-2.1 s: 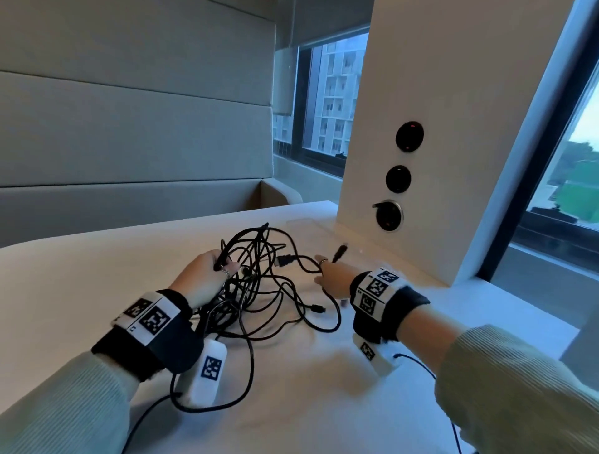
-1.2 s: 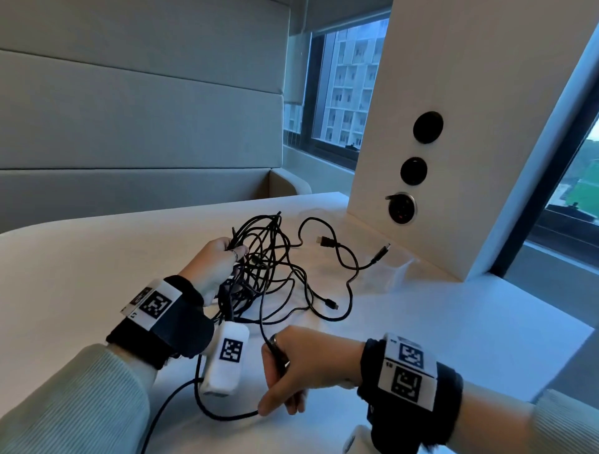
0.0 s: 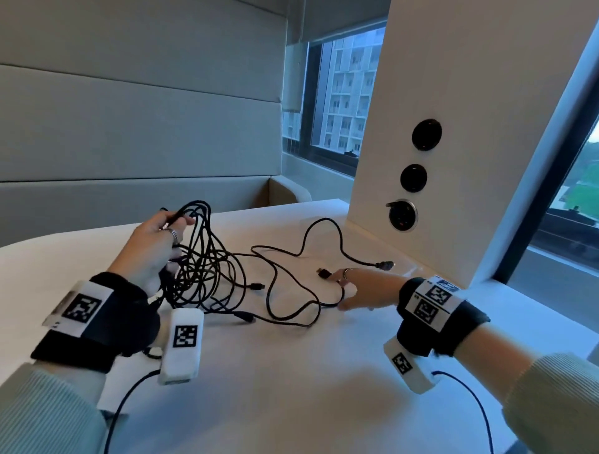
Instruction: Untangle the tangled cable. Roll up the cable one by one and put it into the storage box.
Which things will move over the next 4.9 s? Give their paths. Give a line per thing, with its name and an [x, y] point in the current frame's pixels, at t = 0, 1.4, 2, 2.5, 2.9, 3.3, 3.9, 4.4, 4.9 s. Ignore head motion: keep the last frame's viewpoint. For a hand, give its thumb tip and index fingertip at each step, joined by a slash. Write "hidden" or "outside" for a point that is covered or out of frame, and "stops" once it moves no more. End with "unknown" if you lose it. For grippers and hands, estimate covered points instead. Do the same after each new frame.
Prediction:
tangled bundle of black cables: [206, 270] [220, 266] [242, 298] [259, 306] [262, 320] [301, 370] [299, 362] [304, 361] [314, 343]
short black cable: hidden hidden hidden hidden hidden [364, 239] [306, 241] [209, 162] [193, 209]
left hand: [182, 218]/[194, 222] [139, 214]/[158, 221] [185, 247]/[173, 232] [246, 300]/[249, 263] [222, 298]/[219, 277] [309, 287]/[306, 294] [274, 222]/[268, 230] [163, 138]/[149, 133] [187, 176]/[175, 171]
right hand: [335, 305]/[327, 277] [351, 236]/[345, 247] [341, 260]/[333, 270] [369, 326]/[360, 341] [349, 279]/[346, 281] [298, 339]/[293, 297] [312, 339]/[313, 329] [320, 329]/[326, 326] [331, 312]/[322, 279]

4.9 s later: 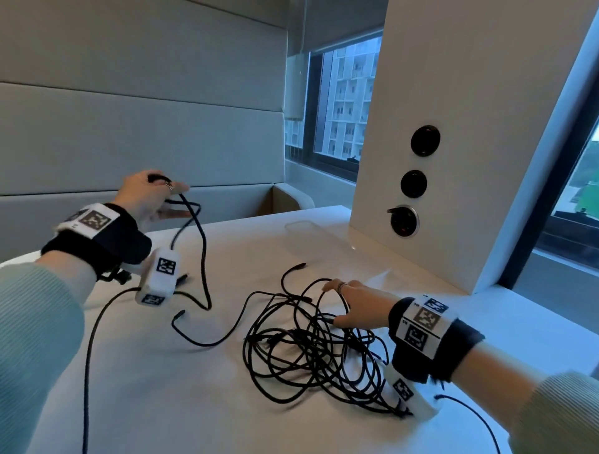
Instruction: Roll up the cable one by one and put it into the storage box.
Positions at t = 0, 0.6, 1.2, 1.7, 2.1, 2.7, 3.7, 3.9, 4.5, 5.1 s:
tangled bundle of black cables: [314, 351] [321, 334] [324, 331] [333, 335] [332, 331] [342, 335] [368, 332] [367, 335] [335, 299] [328, 298]
short black cable: [192, 220] [207, 235] [217, 243] [175, 254] stops
left hand: [187, 187]/[175, 182] [160, 216]/[170, 223] [209, 264]/[184, 272] [319, 292]/[316, 280] [289, 283]/[301, 266] [281, 286]/[285, 268] [360, 320]/[355, 268] [337, 299]/[339, 297] [316, 254]/[305, 263] [301, 237]/[286, 257]
right hand: [331, 320]/[322, 287] [344, 308]/[345, 290] [359, 293]/[356, 280] [358, 305]/[363, 303] [379, 340]/[378, 326] [417, 307]/[401, 301] [366, 222]/[365, 240] [429, 163]/[419, 183] [496, 228]/[470, 253] [457, 280]/[456, 266]

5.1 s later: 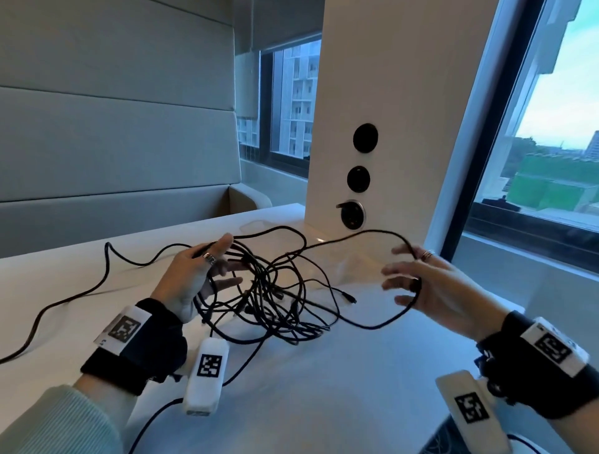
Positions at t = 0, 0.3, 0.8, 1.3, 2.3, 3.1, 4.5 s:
tangled bundle of black cables: [271, 295] [266, 297] [256, 295] [255, 295] [259, 307] [256, 312] [284, 325]
left hand: [240, 237]/[228, 258] [230, 246]/[233, 254] [221, 247]/[224, 267] [203, 230]/[212, 261] [234, 253]/[240, 263] [228, 246]/[235, 252] [323, 242]/[318, 219]
right hand: [388, 266]/[390, 254] [387, 321]/[380, 330] [288, 289]/[276, 296] [281, 281]/[278, 279] [292, 263]/[307, 267] [302, 273]/[301, 251] [320, 243]/[321, 241]

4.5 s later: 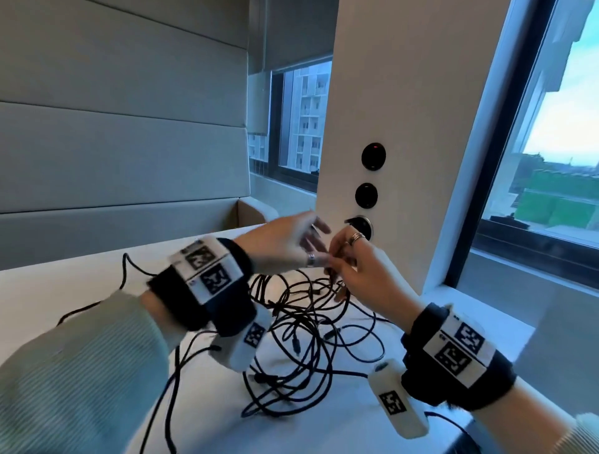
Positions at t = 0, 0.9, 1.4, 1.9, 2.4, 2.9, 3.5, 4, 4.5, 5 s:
tangled bundle of black cables: [295, 337] [305, 344] [280, 344] [279, 349] [281, 355] [277, 360] [280, 370] [278, 355] [293, 349] [279, 346]
long black cable: hidden hidden [425, 213] [381, 231] [414, 238] [391, 250] [396, 325] [380, 328] [340, 233] [364, 277]
left hand: [334, 257]/[329, 235] [314, 267]/[309, 285] [281, 268]/[278, 286] [301, 296]/[289, 296] [294, 272]/[296, 290] [267, 306]/[286, 276] [270, 336]/[293, 323] [292, 293]/[277, 307] [299, 269]/[293, 287] [297, 269]/[291, 288]
right hand: [331, 257]/[332, 256] [318, 279]/[315, 261] [437, 211]/[436, 208] [332, 232]/[328, 253] [357, 261]/[363, 216] [375, 233]/[382, 258] [385, 311]/[361, 290] [357, 260]/[340, 259] [329, 198]/[338, 220] [325, 233]/[334, 177]

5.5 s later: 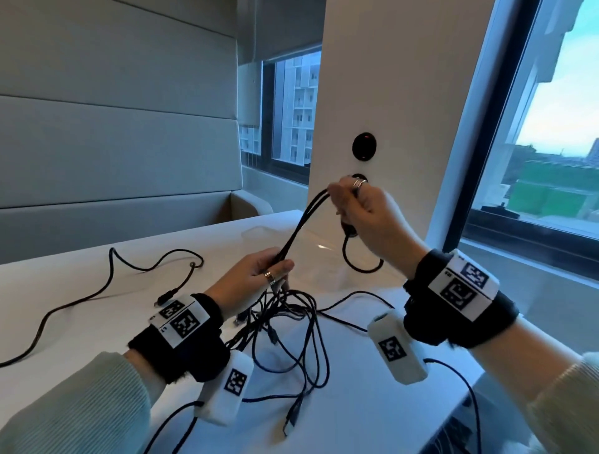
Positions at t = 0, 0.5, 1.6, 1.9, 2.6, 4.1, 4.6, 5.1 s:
tangled bundle of black cables: [285, 337] [274, 344] [280, 346] [282, 352] [284, 338] [261, 348] [291, 375] [291, 375]
long black cable: [337, 211] [374, 196] [407, 202] [418, 208] [293, 253] [403, 171] [415, 160] [451, 160]
left hand: [296, 262]/[291, 277] [279, 257]/[273, 280] [291, 299]/[286, 303] [291, 305]/[296, 304] [288, 274]/[282, 284] [260, 285]/[249, 294] [289, 222]/[256, 181] [344, 271]/[322, 290]
right hand: [329, 184]/[340, 212] [396, 181]/[390, 210] [408, 144]/[417, 172] [444, 148]/[437, 171] [276, 317]/[291, 262] [392, 147]/[379, 170] [413, 124]/[396, 147] [457, 116]/[440, 141]

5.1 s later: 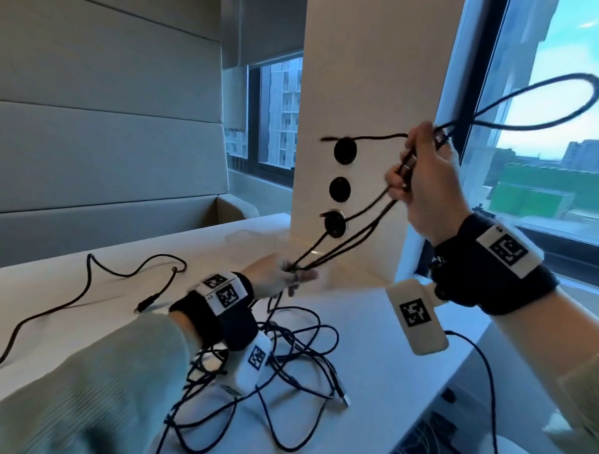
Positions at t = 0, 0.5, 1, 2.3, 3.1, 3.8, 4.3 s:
tangled bundle of black cables: [271, 370] [271, 370] [271, 370] [224, 386] [282, 351] [299, 316] [292, 315]
long black cable: [412, 164] [308, 243] [287, 229] [133, 289] [139, 289] stops
left hand: [323, 272]/[302, 291] [295, 210]/[295, 214] [298, 234]/[286, 226] [141, 306]/[120, 271] [237, 321]/[232, 325] [183, 232]/[193, 239] [203, 231]/[208, 251]
right hand: [424, 123]/[409, 146] [291, 254]/[294, 222] [288, 219]/[289, 234] [284, 410]/[247, 359] [332, 331]/[306, 317] [331, 301]/[322, 282] [296, 231]/[304, 254]

